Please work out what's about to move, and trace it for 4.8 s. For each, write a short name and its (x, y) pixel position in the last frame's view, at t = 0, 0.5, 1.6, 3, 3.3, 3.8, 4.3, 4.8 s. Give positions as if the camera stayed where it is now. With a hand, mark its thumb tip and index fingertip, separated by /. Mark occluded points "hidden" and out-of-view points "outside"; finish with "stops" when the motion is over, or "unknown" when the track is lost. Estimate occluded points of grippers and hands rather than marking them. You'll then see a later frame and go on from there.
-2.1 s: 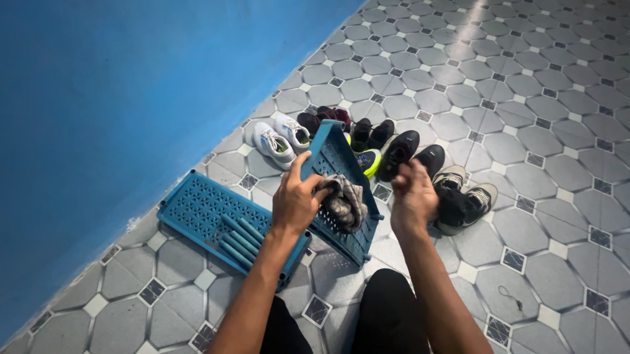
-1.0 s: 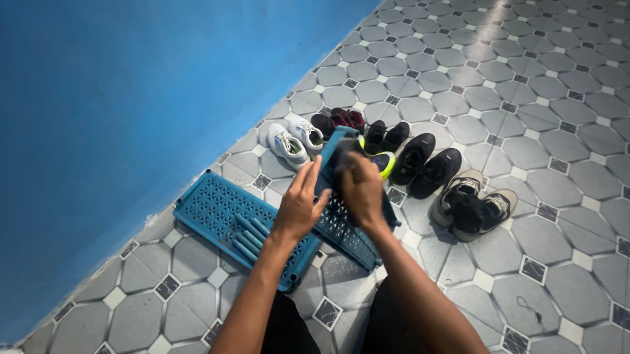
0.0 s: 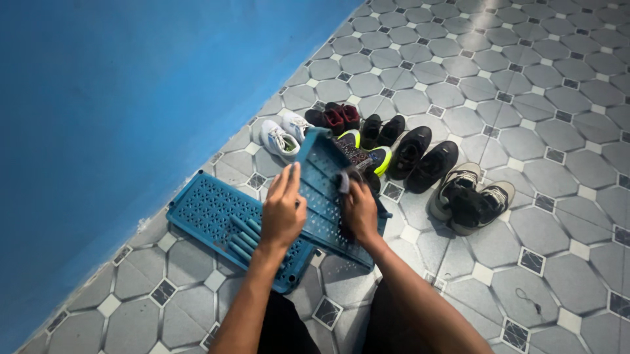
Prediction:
blue perforated plastic shelf: (333, 200) (341, 193) (331, 195) (318, 232) (319, 232) (316, 234) stops
gray checked cloth: (348, 192) (331, 202) (366, 258) (332, 251) (316, 237) (359, 230) (322, 217) (381, 227)
left hand: (298, 194)/(295, 162) (300, 187)/(295, 160) (292, 189)/(285, 162) (255, 238)/(250, 221) (306, 256)/(300, 221) (304, 259)/(307, 225) (300, 258)/(306, 226) (294, 248)/(305, 227)
right hand: (348, 194)/(348, 182) (315, 209)/(311, 195) (362, 254)/(367, 245) (332, 251)/(334, 232) (320, 240)/(312, 223) (365, 229)/(357, 217) (329, 227)/(321, 216) (386, 223)/(383, 213)

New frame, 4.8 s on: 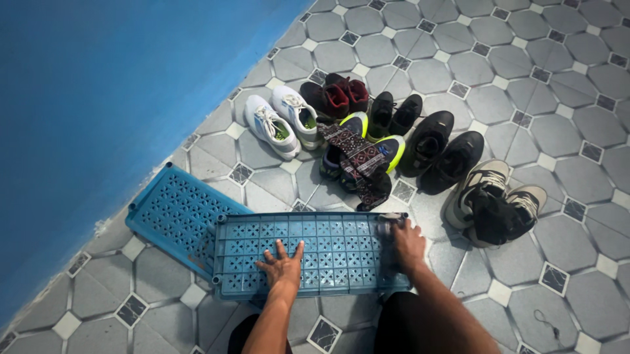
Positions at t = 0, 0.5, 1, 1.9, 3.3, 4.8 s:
gray checked cloth: (390, 244) (386, 268) (370, 264) (375, 262) (375, 262) (346, 275)
left hand: (288, 268)/(301, 242) (292, 282)/(300, 244) (295, 283)/(299, 242) (290, 278)/(300, 241) (294, 278)/(300, 240) (301, 284)/(300, 248)
right hand: (396, 239)/(392, 227) (388, 256)/(393, 258) (372, 257)/(378, 254) (405, 236)/(405, 230) (430, 235)/(433, 235) (356, 295)/(348, 267)

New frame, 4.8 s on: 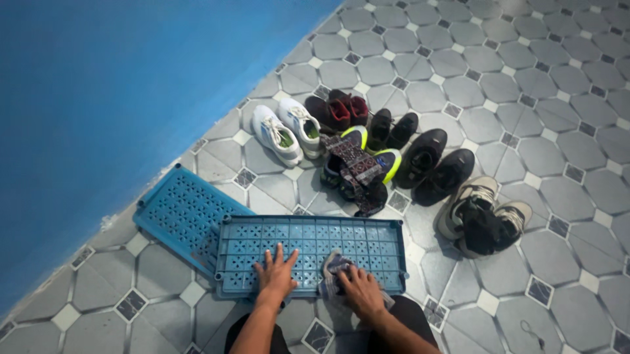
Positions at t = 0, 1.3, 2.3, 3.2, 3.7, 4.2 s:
blue perforated plastic shelf: (311, 256) (254, 203) (218, 235) (216, 247) (203, 251) (205, 254)
gray checked cloth: (340, 279) (328, 230) (265, 234) (265, 249) (276, 269) (297, 258)
left hand: (296, 286)/(296, 251) (240, 242)/(191, 236) (201, 266)/(205, 269) (217, 274)/(202, 280) (234, 262)/(226, 255) (253, 268)/(241, 256)
right hand: (349, 298)/(342, 270) (314, 218)/(317, 198) (260, 216)/(263, 199) (274, 231)/(276, 217) (286, 245)/(288, 233) (311, 233)/(311, 218)

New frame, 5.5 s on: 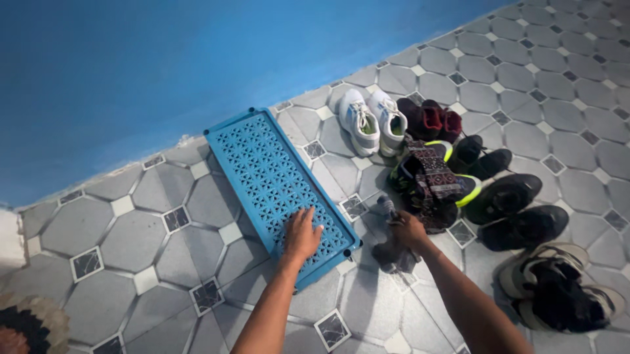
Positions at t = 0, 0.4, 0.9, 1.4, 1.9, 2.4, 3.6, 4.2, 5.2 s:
blue perforated plastic shelf: (280, 192) (286, 198) (284, 196) (289, 180) (267, 153) (210, 201) (169, 242) (174, 232) (174, 232)
bunch of blue plastic tubes: hidden hidden hidden (296, 218) (296, 218) (296, 218) (296, 218) (296, 218) (288, 206)
left hand: (322, 227)/(312, 207) (294, 224)/(271, 207) (280, 228)/(266, 226) (272, 197)/(267, 207) (246, 170)/(248, 168) (186, 226)/(188, 222) (153, 266)/(119, 267) (263, 208)/(255, 199) (284, 201)/(280, 209)
right hand: (390, 226)/(393, 217) (358, 217)/(360, 211) (343, 219)/(347, 216) (355, 191)/(352, 193) (341, 186)/(335, 186) (274, 235)/(280, 225) (227, 286)/(229, 261) (311, 202)/(327, 185) (281, 214)/(305, 184)

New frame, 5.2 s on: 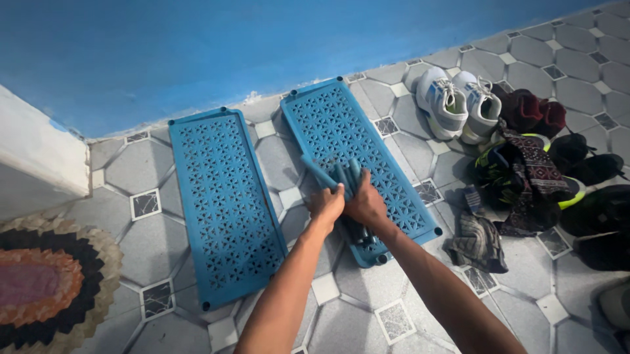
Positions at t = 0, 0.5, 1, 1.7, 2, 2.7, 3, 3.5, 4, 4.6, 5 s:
blue perforated plastic shelf with stain: (356, 165) (356, 165) (356, 165) (356, 165) (356, 165) (356, 165) (356, 165) (356, 165) (349, 171) (318, 154) (244, 170)
bunch of blue plastic tubes: (345, 192) (346, 173) (364, 168) (351, 173) (307, 167) (234, 228) (238, 229) (253, 229) (249, 230) (249, 230) hidden
left hand: (340, 186)/(333, 195) (356, 181)/(341, 176) (380, 181)/(350, 150) (369, 183)/(352, 168) (322, 164)/(318, 169) (247, 216)/(223, 217) (256, 218)/(224, 212) (272, 220)/(226, 203) (333, 207)/(319, 208) (295, 192)/(283, 191) (217, 205)/(207, 211)
right hand: (336, 200)/(366, 170) (340, 194)/(355, 164) (350, 184)/(363, 161) (338, 204)/(346, 184) (308, 207)/(319, 176) (279, 228)/(280, 219) (291, 235)/(290, 226) (306, 225)/(304, 219) (403, 196)/(419, 188) (368, 185)/(376, 198) (296, 201)/(309, 200)

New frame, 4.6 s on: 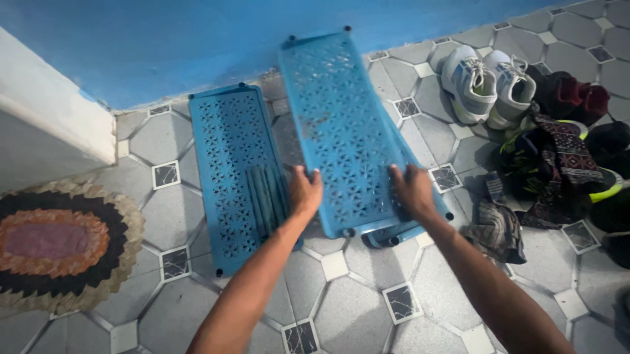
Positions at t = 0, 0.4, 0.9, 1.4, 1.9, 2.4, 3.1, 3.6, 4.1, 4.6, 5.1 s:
blue perforated plastic shelf with stain: (343, 133) (267, 145) (237, 163) (238, 168) (245, 164) stops
bunch of blue plastic tubes: hidden (367, 178) (367, 178) (367, 178) (367, 178) (373, 174) (374, 169) (392, 162) (322, 144) (271, 156) (266, 158)
left hand: (317, 169)/(305, 168) (240, 177)/(230, 183) (204, 194)/(196, 200) (206, 199)/(197, 205) (227, 183)/(204, 173) (313, 174)/(309, 164) (323, 179)/(317, 168) (320, 176)/(314, 165) (340, 152)/(325, 136) (286, 158)/(271, 148) (277, 153)/(259, 141)
right hand: (392, 167)/(399, 181) (317, 179)/(330, 179) (279, 193)/(292, 197) (276, 203)/(291, 205) (303, 199)/(303, 200) (368, 182)/(391, 158) (363, 184)/(390, 158) (377, 177)/(404, 159) (312, 171)/(321, 148) (265, 180)/(265, 164) (264, 198)/(270, 170)

